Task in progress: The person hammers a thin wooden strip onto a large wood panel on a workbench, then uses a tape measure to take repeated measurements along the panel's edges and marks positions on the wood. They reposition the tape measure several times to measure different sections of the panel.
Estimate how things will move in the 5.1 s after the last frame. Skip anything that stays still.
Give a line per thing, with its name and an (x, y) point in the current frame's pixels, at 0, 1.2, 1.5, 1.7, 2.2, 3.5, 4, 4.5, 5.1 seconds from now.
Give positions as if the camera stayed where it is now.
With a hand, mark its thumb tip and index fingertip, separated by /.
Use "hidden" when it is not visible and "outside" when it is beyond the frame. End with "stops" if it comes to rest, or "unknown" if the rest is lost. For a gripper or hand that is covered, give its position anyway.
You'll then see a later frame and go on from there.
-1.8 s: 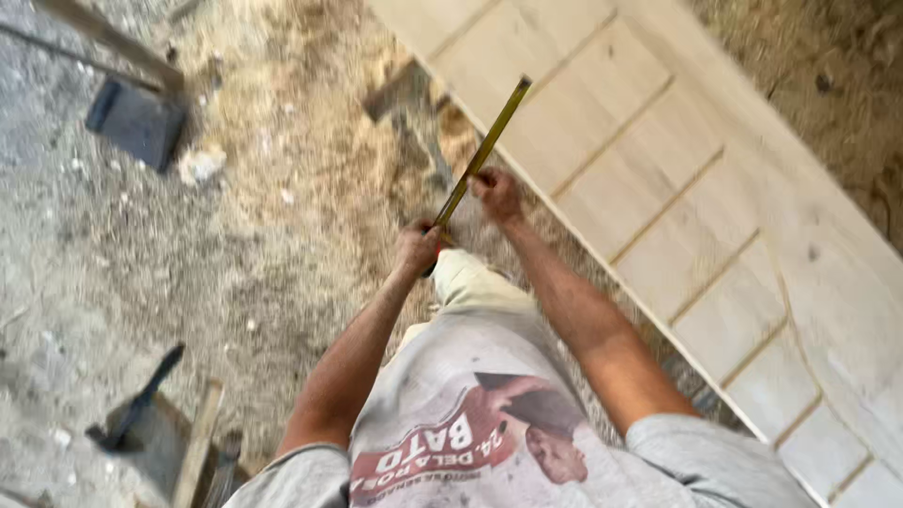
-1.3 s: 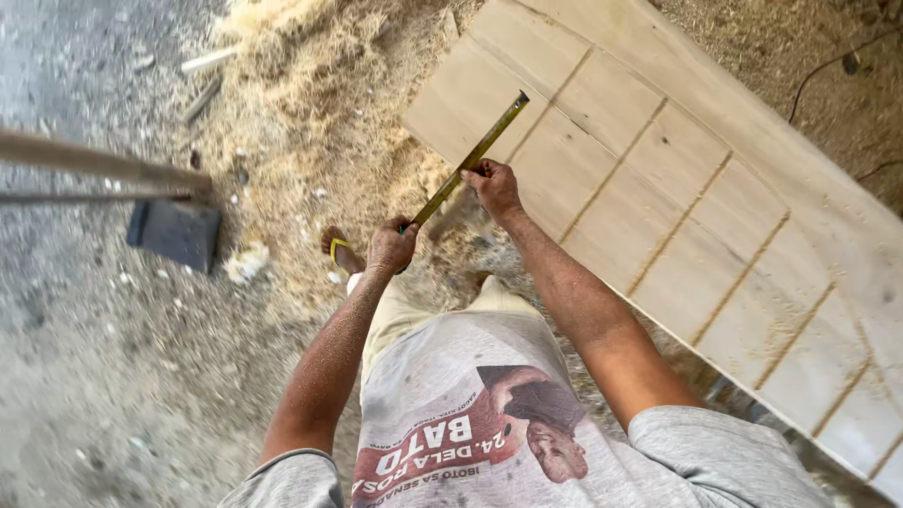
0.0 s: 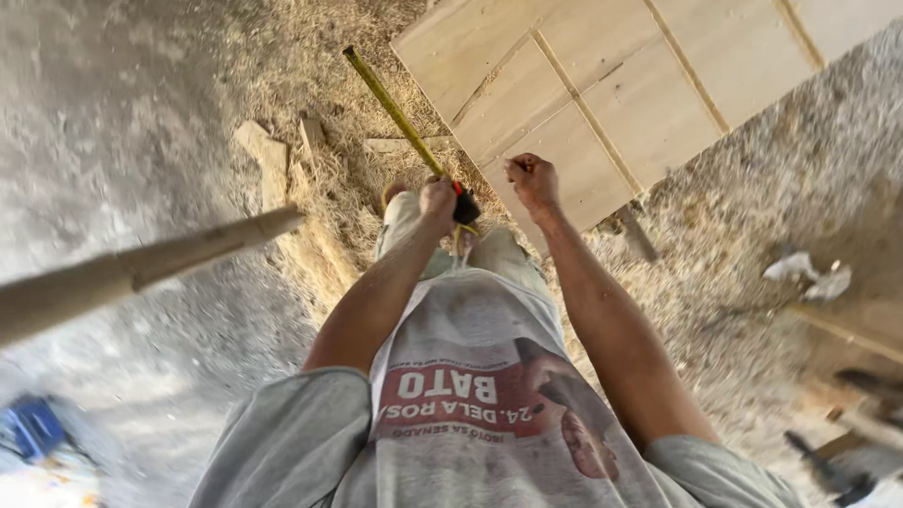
red and black tape measure with yellow blade: (461, 205) (490, 213) (479, 203) (468, 184) (452, 150) (419, 110) (412, 151) (452, 198) (451, 195)
left hand: (449, 164)/(454, 164) (472, 174)/(472, 185) (482, 162)/(480, 170) (491, 185)/(487, 174) (464, 164)/(463, 156) (432, 130)/(424, 114) (423, 106)/(428, 121) (447, 149)/(457, 162) (439, 153)/(442, 162)
right hand: (501, 157)/(502, 164) (519, 227)/(518, 232) (523, 224)/(521, 228) (522, 229)/(520, 234) (482, 245)/(483, 251) (458, 204)/(461, 210) (454, 193)/(455, 200) (465, 213)/(468, 222) (459, 224)/(461, 232)

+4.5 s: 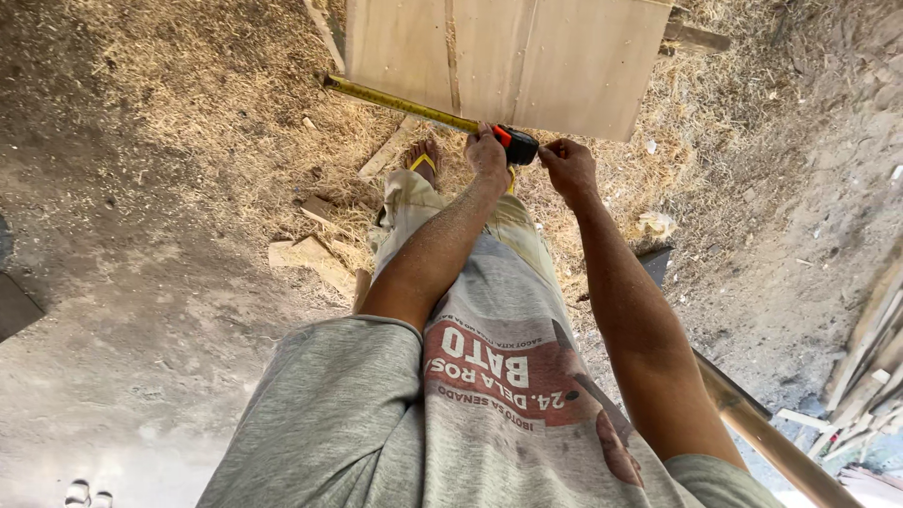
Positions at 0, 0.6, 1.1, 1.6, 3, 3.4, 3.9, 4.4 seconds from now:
left hand: (475, 109)/(488, 111) (468, 118)/(470, 123) (461, 118)/(467, 126) (467, 135)/(469, 142) (469, 130)/(472, 138) (460, 127)/(467, 130) (452, 122)/(457, 125) (453, 114)/(460, 119)

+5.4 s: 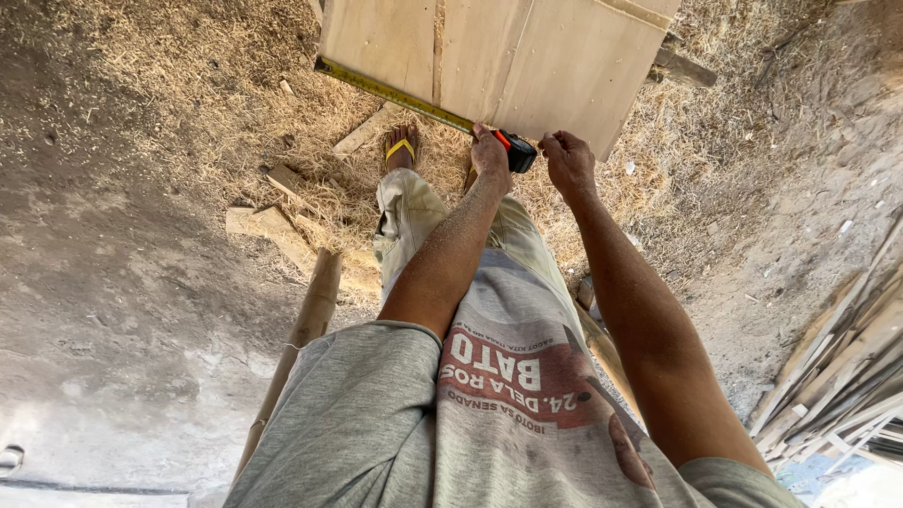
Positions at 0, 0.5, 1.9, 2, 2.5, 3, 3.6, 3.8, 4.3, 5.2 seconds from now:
red and black tape measure with yellow blade: (515, 151) (521, 162) (513, 173) (503, 162) (470, 123) (473, 137) (468, 123) (471, 122) (482, 119) (463, 100)
short orange pencil: hidden (550, 132) (502, 116) (500, 101) (510, 85) (509, 96) (495, 93) (525, 89) hidden hidden
left hand: (488, 122)/(479, 118) (482, 130)/(503, 147) (470, 136)/(492, 140) (463, 125)/(483, 134) (447, 56)/(467, 83) (499, 100)/(490, 111) (490, 92)/(487, 97) (495, 85)/(488, 92) (501, 84)/(491, 94) (485, 70)/(476, 73)
right hand: (546, 129)/(540, 139) (541, 124)/(539, 126) (486, 115)/(489, 119) (484, 101)/(491, 112) (501, 82)/(500, 77) (501, 89)/(497, 97) (482, 97)/(488, 93) (511, 89)/(516, 90) (506, 109)/(504, 95) (497, 76)/(491, 80)

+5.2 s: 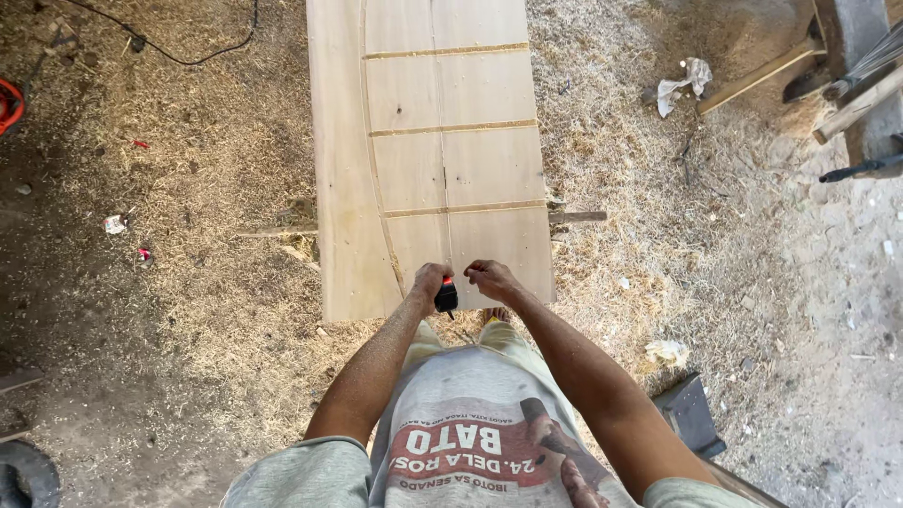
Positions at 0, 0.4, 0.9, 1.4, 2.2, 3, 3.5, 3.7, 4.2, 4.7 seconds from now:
red and black tape measure with yellow blade: (446, 295) (451, 303) (515, 286) (654, 267) (691, 32) outside outside outside outside outside
left hand: (453, 269)/(449, 273) (467, 287)/(461, 274) (537, 271)/(530, 273) (672, 247)/(658, 265) (705, 26)/(685, 47) outside outside outside outside outside
right hand: (463, 269)/(461, 272) (457, 272)/(455, 278) (531, 238)/(533, 251) (729, 207)/(725, 221) outside outside outside outside outside outside

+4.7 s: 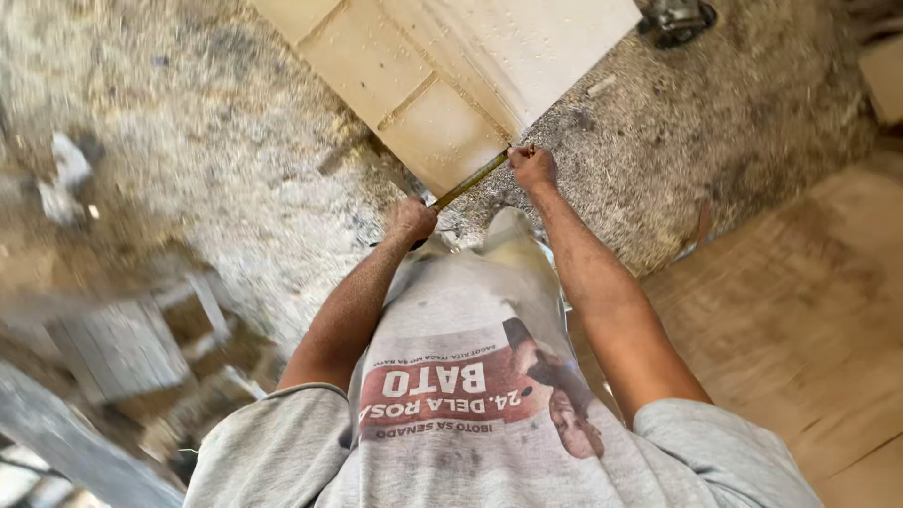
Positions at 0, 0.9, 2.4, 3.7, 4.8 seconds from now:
red and black tape measure with yellow blade: (420, 229) (423, 227) (184, 252) outside outside
short orange pencil: hidden hidden (250, 108) outside outside
left hand: (440, 206)/(421, 213) (444, 212)/(427, 223) (196, 233)/(200, 237) outside outside
right hand: (505, 147)/(507, 153) (505, 142)/(509, 147) (228, 117)/(234, 116) outside outside

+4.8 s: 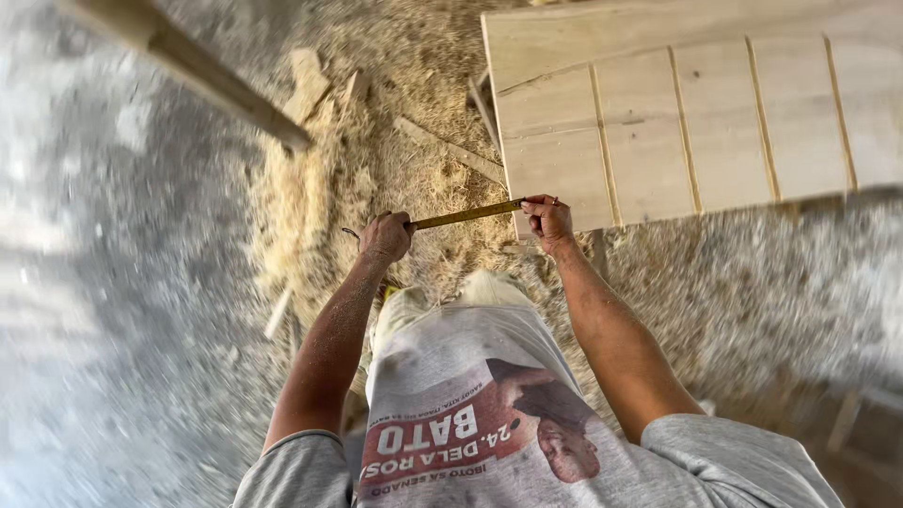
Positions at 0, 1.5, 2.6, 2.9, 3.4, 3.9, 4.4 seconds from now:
red and black tape measure with yellow blade: (395, 230) (476, 30) (464, 40) (463, 39) (462, 38) (462, 36) (446, 25)
left hand: (412, 225)/(407, 227) (471, 45)/(469, 47) (467, 50)/(464, 54) (464, 51)/(462, 60) (461, 53)/(460, 62) (465, 51)/(458, 54) (472, 44)/(459, 47)
right hand: (523, 201)/(522, 198) (486, 123)/(485, 131) (478, 131)/(479, 137) (472, 130)/(478, 136) (472, 136)/(476, 139) (473, 135)/(476, 141) (487, 135)/(484, 129)

